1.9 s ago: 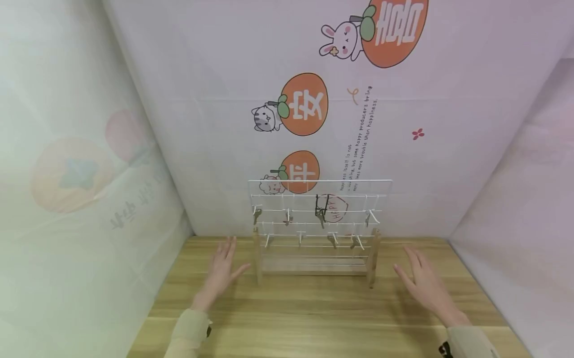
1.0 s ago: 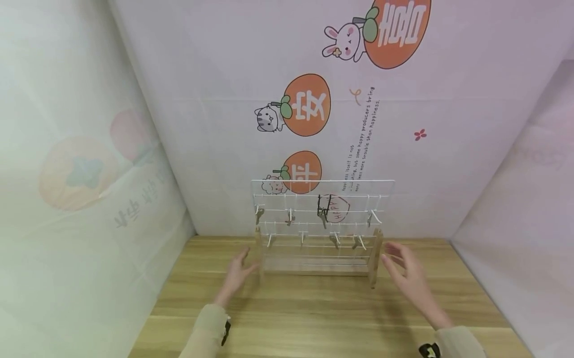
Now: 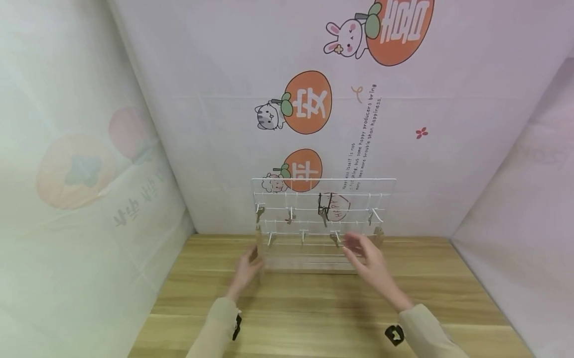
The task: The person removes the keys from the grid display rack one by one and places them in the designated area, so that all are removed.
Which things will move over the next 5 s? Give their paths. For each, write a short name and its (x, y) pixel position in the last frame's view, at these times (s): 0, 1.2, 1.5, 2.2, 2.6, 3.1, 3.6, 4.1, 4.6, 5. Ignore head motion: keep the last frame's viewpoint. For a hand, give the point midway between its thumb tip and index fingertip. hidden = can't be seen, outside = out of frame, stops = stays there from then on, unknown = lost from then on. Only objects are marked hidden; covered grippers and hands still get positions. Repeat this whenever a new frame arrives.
right hand: (350, 243) (314, 238) (307, 236) (289, 231) (278, 227) (270, 222) (269, 215) (266, 211) stops

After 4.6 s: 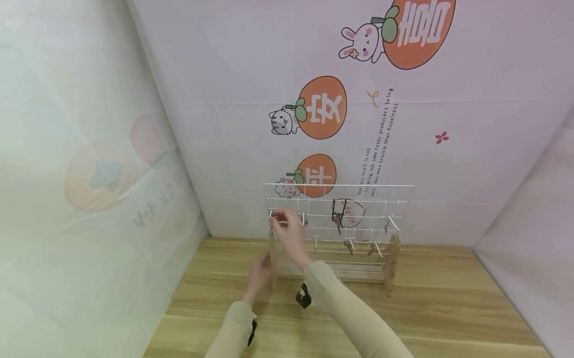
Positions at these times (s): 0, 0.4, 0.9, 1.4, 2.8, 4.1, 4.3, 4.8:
silver key: (273, 220) (270, 225) (266, 226) (268, 228) (288, 282) (290, 312) (289, 314) (289, 318)
right hand: (276, 217) (276, 218) (276, 221) (275, 223) (295, 276) (296, 303) (296, 305) (294, 308)

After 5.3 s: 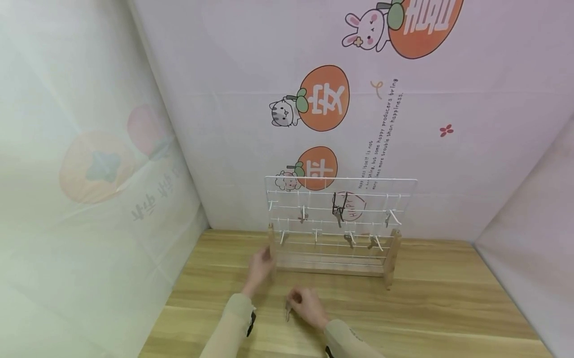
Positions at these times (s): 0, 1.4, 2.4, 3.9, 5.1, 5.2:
right hand: (293, 302) (292, 302) (296, 296) (311, 229) (313, 213) (313, 213)

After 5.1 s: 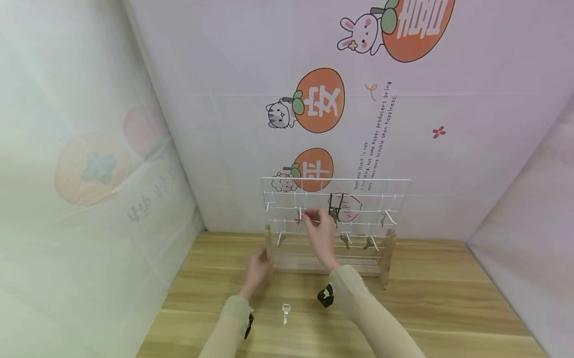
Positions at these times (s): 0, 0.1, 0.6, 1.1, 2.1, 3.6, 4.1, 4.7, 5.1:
silver key: (302, 215) (302, 215) (299, 220) (297, 223) (297, 225) (298, 269) (300, 285) (302, 302) (301, 308)
right hand: (310, 214) (310, 214) (308, 213) (308, 216) (307, 220) (309, 263) (310, 278) (311, 293) (310, 301)

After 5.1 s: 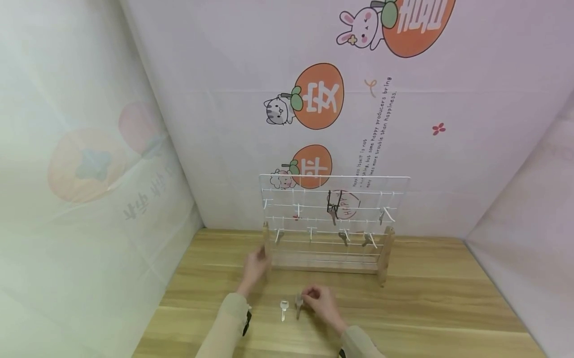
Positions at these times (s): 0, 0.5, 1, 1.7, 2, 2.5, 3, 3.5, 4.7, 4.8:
right hand: (308, 297) (307, 300) (305, 301) (305, 301) (305, 301) (306, 302) (308, 302) (313, 295) (341, 234) (343, 228)

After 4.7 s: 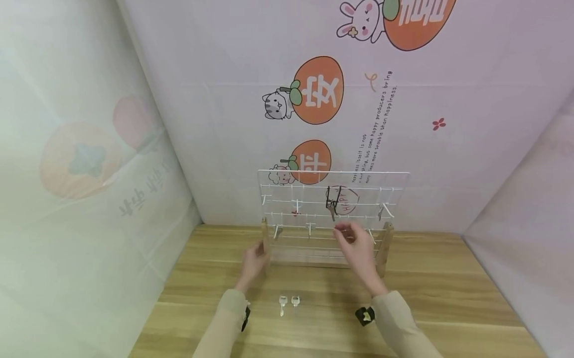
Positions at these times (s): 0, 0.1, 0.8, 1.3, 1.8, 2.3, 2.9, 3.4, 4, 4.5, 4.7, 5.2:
silver key: (332, 210) (332, 210) (332, 210) (332, 210) (331, 214) (331, 215) (337, 220) (338, 223) (341, 227) (330, 240) (329, 247) (329, 266)
right hand: (340, 229) (342, 224) (344, 207) (341, 206) (342, 207) (341, 208) (342, 210) (342, 213) (345, 218) (341, 234) (339, 241) (337, 258)

